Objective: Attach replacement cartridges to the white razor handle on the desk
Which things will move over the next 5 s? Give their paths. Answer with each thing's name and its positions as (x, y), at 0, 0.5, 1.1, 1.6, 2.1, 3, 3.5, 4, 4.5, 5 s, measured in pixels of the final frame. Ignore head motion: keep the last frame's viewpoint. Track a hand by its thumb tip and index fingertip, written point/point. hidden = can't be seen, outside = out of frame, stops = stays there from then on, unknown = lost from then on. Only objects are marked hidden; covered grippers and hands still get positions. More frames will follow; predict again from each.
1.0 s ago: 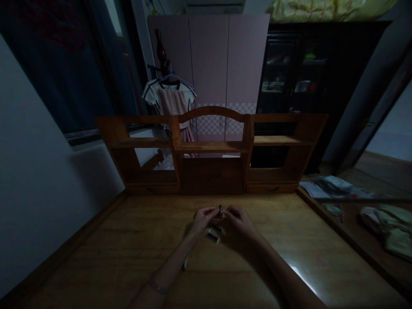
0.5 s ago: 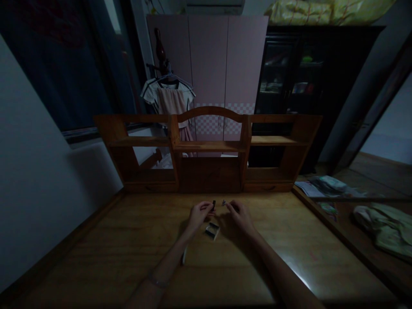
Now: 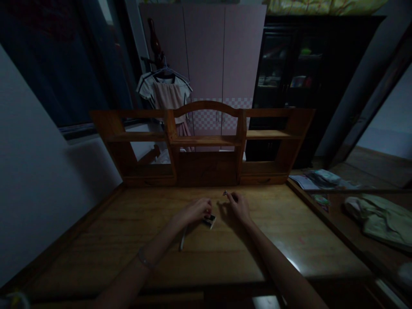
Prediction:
white toothbrush: (185, 232) (185, 232) (188, 225) (204, 193) stops
left hand: (208, 216)/(210, 217) (211, 217)/(211, 212) (189, 223)/(186, 224) (201, 194)/(204, 194) (204, 197)/(207, 193) stops
right hand: (229, 193)/(228, 198) (230, 193)/(229, 197) (229, 198)/(226, 198) (231, 194)/(228, 190) (228, 195)/(225, 195) (230, 192)/(226, 189) stops

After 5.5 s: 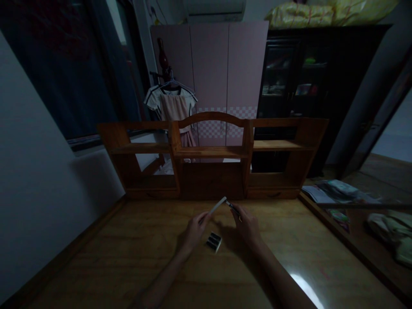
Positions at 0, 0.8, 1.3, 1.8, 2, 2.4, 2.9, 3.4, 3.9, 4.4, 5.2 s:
left hand: (209, 216)/(211, 214) (206, 213)/(208, 212) (208, 216)/(211, 215) (206, 215)/(209, 214) (205, 215)/(208, 214) (207, 215)/(209, 216) (207, 214)/(209, 216) (206, 214)/(208, 217) (204, 213)/(204, 218) (205, 216)/(203, 219) (213, 221)/(212, 227)
right hand: (235, 212)/(231, 205) (236, 212)/(232, 204) (235, 212)/(231, 209) (235, 211)/(232, 208) (235, 211)/(233, 207) (236, 211)/(233, 207) (237, 211)/(234, 207) (238, 210)/(234, 205) (240, 212)/(233, 206) (240, 219)/(233, 211) (232, 215)/(235, 220)

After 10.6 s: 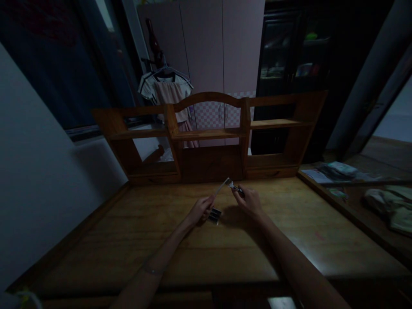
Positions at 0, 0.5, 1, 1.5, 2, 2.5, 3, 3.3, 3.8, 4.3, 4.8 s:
black and silver razor handle: (238, 190) (238, 191) (237, 190) (238, 191) (238, 190) (238, 190) (240, 189) (240, 188) (244, 182) (240, 185) (236, 189)
right hand: (234, 190)/(237, 195) (234, 191)/(235, 195) (233, 191)/(235, 196) (233, 191)/(235, 194) (234, 190)/(235, 193) (234, 190)/(236, 194) (235, 190)/(237, 193) (236, 188)/(237, 192) (241, 183)/(241, 186) (237, 185)/(239, 190) (233, 191)/(234, 193)

